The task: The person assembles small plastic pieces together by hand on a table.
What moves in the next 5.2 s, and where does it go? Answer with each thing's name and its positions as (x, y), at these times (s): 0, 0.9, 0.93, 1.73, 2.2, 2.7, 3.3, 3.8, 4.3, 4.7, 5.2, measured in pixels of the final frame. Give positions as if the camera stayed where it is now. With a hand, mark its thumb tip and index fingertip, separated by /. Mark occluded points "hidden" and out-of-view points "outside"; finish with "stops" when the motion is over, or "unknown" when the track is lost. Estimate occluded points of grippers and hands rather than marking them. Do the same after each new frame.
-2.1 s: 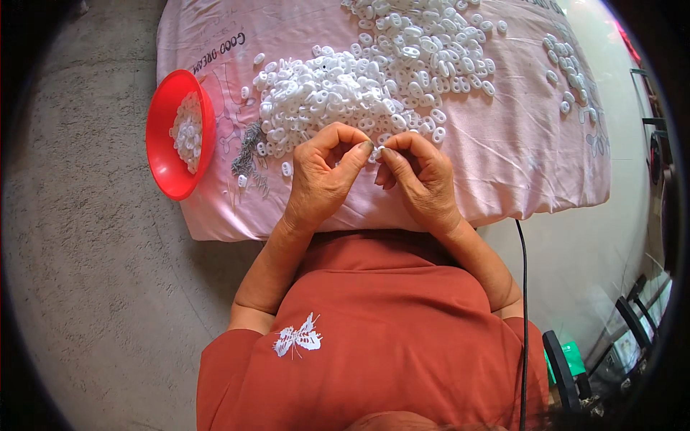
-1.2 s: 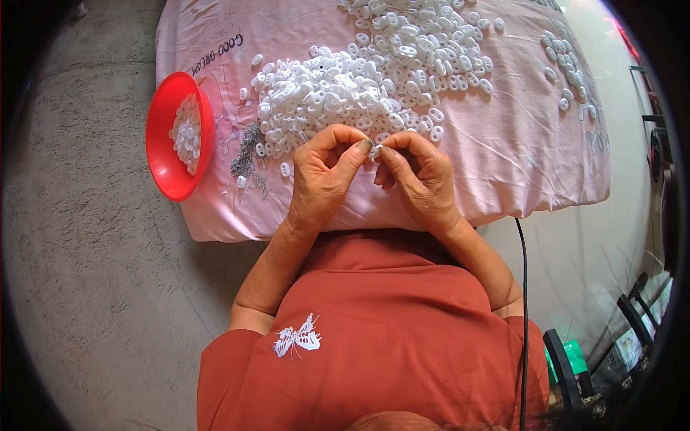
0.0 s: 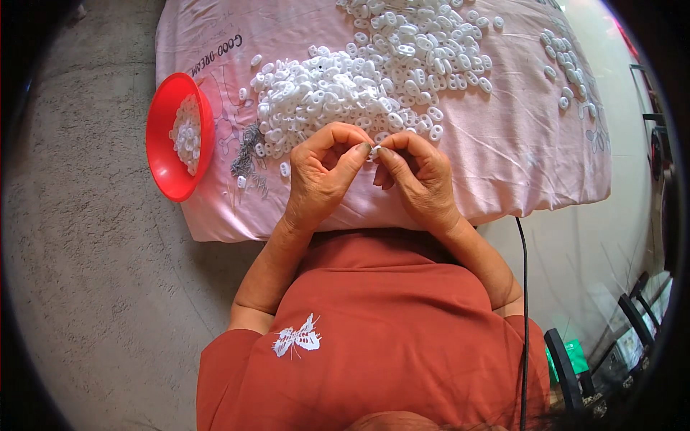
left hand: (364, 149)/(367, 147) (366, 149)/(365, 151) (365, 149)/(365, 151) (369, 150)/(367, 150) (360, 146)/(364, 143) (356, 151)/(361, 140) (356, 153)/(359, 141) (359, 154)/(369, 144) (368, 158)/(378, 150) (361, 157)/(358, 134) (362, 149)/(363, 147)

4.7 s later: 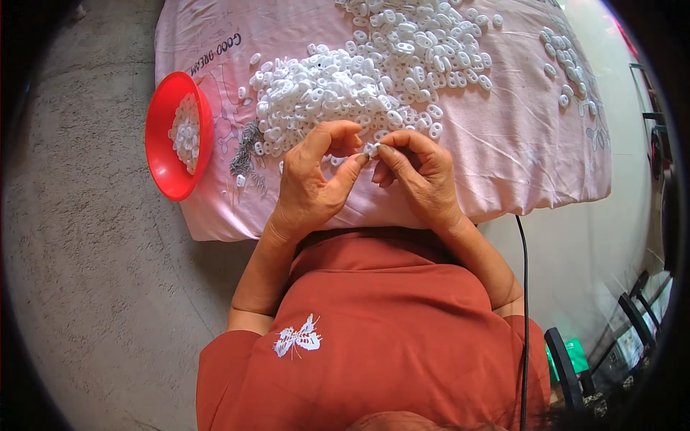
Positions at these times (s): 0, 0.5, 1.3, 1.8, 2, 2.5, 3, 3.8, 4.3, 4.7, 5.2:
small white plastic cord-lock insert: (371, 150) (368, 147) (362, 148) (358, 152) (348, 146) (356, 152) (332, 141) (326, 140) (340, 141) (347, 143) (348, 143)
white oval two-hole plastic shell: hidden hidden (391, 141) (371, 146) (369, 153) (369, 153) (369, 153) hidden hidden hidden hidden
left hand: (360, 155)/(357, 132) (362, 147)/(362, 145) (350, 147)/(355, 145) (349, 148)/(353, 146) (337, 145)/(344, 142) (347, 150)/(352, 149) (323, 142)/(329, 140) (314, 140)/(320, 138) (328, 139)/(334, 136) (333, 143)/(341, 139) (335, 141)/(344, 137)
right hand: (382, 152)/(377, 152) (378, 150)/(373, 151) (395, 147)/(388, 126) (391, 154)/(384, 141) (399, 147)/(395, 136) (386, 142)/(376, 131) (380, 136)/(379, 130) (362, 141)/(364, 132) (376, 128)/(365, 130) (372, 132)/(357, 126) (369, 149)/(350, 132)

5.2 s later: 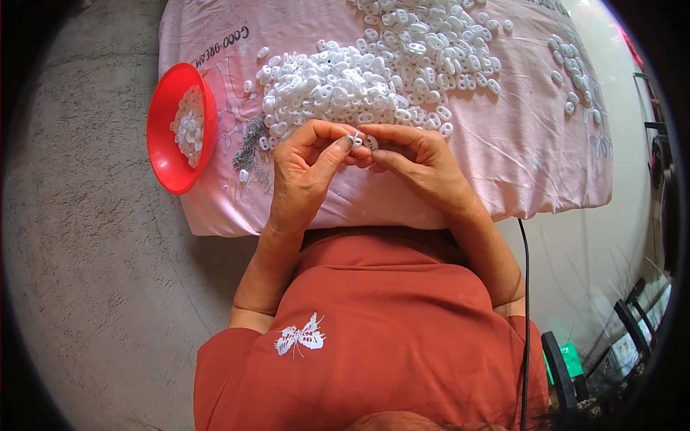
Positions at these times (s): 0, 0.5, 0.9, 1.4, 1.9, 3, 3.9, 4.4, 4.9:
small white plastic cord-lock insert: (357, 141) (357, 152) (364, 158) (364, 158) (364, 159) (366, 159) (367, 161) (367, 166) (368, 169)
white oval two-hole plastic shell: (371, 142) (375, 137) (375, 139) (374, 141) (372, 143) (369, 146) (369, 151) (369, 156) (368, 160)
left hand: (344, 138)/(353, 135) (345, 148)/(346, 140) (353, 152)/(354, 142) (353, 152)/(352, 135) (352, 154)/(353, 136) (358, 153)/(356, 136) (367, 168)/(355, 137) (373, 176)/(365, 146) (374, 177)/(364, 153)
right hand: (377, 148)/(359, 130) (385, 141)/(368, 128) (386, 140)/(366, 131) (383, 142)/(364, 134) (381, 145)/(361, 135) (377, 152)/(362, 138) (378, 156)/(364, 144) (379, 159)/(372, 147) (379, 159)/(375, 156)

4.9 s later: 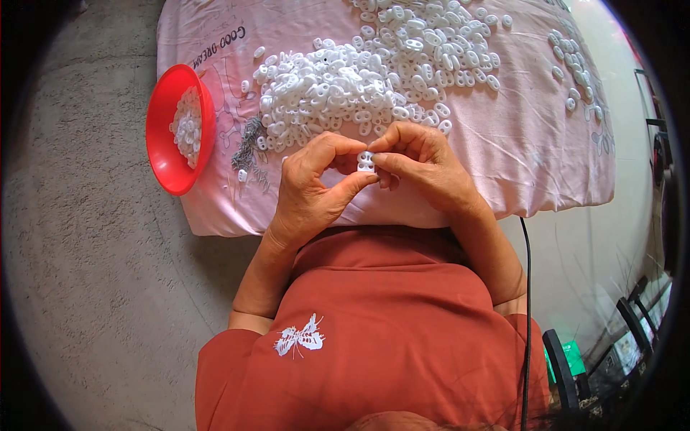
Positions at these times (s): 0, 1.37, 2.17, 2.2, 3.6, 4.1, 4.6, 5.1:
small white plastic cord-lock insert: (365, 168) (362, 176) (360, 174) (360, 174) (367, 168) (366, 168) (357, 155) (171, 131)
white oval two-hole plastic shell: (365, 158) (362, 170) (360, 168) (360, 168) (367, 163) (366, 165) (357, 152) (171, 130)
left hand: (372, 176)/(362, 152) (363, 182)/(355, 167) (365, 181)/(357, 163) (366, 181)/(359, 162) (368, 174)/(363, 156) (368, 177)/(364, 159) (360, 166)/(356, 147) (163, 140)/(156, 132)
right hand: (377, 157)/(372, 155) (373, 169)/(368, 170) (373, 167)/(368, 168) (373, 168)/(368, 168) (375, 185)/(376, 162) (373, 185)/(374, 166) (380, 167)/(376, 146) (428, 121)/(419, 111)

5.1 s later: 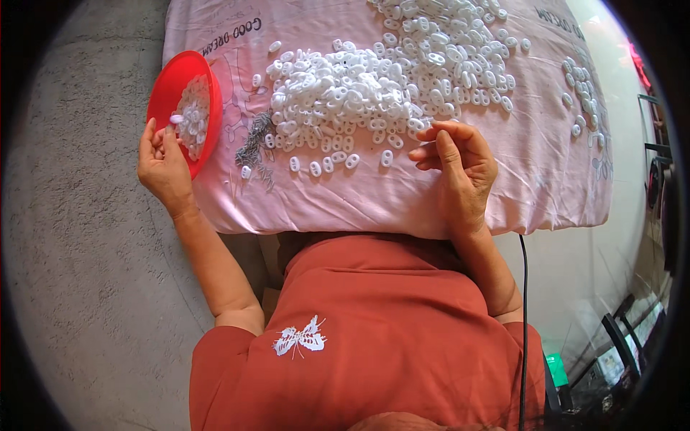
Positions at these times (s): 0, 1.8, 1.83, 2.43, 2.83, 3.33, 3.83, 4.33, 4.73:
small white plastic cord-lock insert: hidden hidden hidden (351, 150) (359, 155) (362, 160) stops
left hand: (166, 128)/(160, 119) (307, 129)/(308, 116) (307, 129)/(308, 116) (341, 151)/(350, 141) (351, 157)/(354, 145) (353, 160)/(358, 151) (358, 162)/(363, 152) (359, 164)/(367, 152) (356, 158)/(364, 148)
right hand: (443, 136)/(435, 125) (379, 168)/(371, 152) (379, 168)/(371, 152) (383, 162)/(376, 144) (384, 161)/(377, 146) (388, 159)/(375, 140) (386, 163)/(373, 151) stops

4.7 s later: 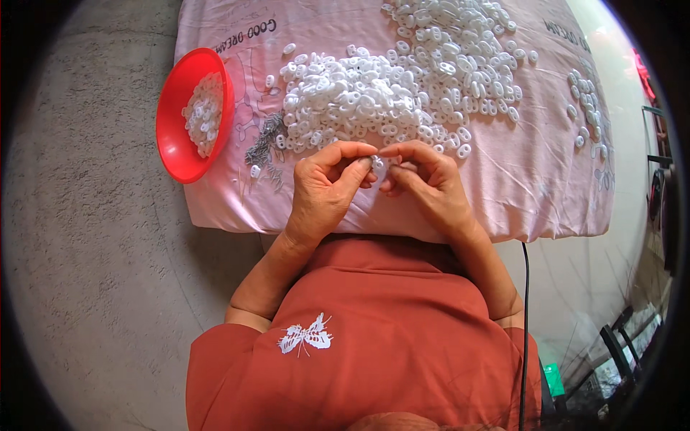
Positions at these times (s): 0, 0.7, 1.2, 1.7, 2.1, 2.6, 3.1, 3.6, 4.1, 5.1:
small white plastic cord-lock insert: (376, 163) (383, 163) (383, 167) (383, 174) (385, 175) (381, 175) (384, 176) (386, 180) stops
pile of white plastic pieces: (351, 98) (351, 98) (351, 98) (350, 92) (364, 86) (382, 90) (401, 90) (391, 94) stops
pile of small metal springs: (264, 140) (264, 140) (264, 140) (264, 140) (264, 140) (264, 140) (264, 140) (264, 140) (279, 125) (308, 115)
white oval plastic cord lock: (256, 171) (256, 171) (256, 171) (256, 171) (256, 171) (256, 171) (256, 171) hidden hidden (320, 126)
left hand: (366, 162)/(374, 152) (373, 163)/(377, 153) (318, 146)/(289, 118) (371, 124)/(327, 80) (396, 109)/(358, 64) (341, 61)/(309, 42) (369, 81)/(350, 50) (289, 172)/(243, 143) (323, 136)/(286, 96) (346, 134)/(299, 87)
right hand: (394, 170)/(383, 154) (387, 176)/(387, 166) (390, 172)/(390, 170) (390, 178)/(390, 176) (391, 180)/(390, 177) (387, 182)/(387, 176) (391, 181)/(390, 177) (393, 185)/(392, 181) stops

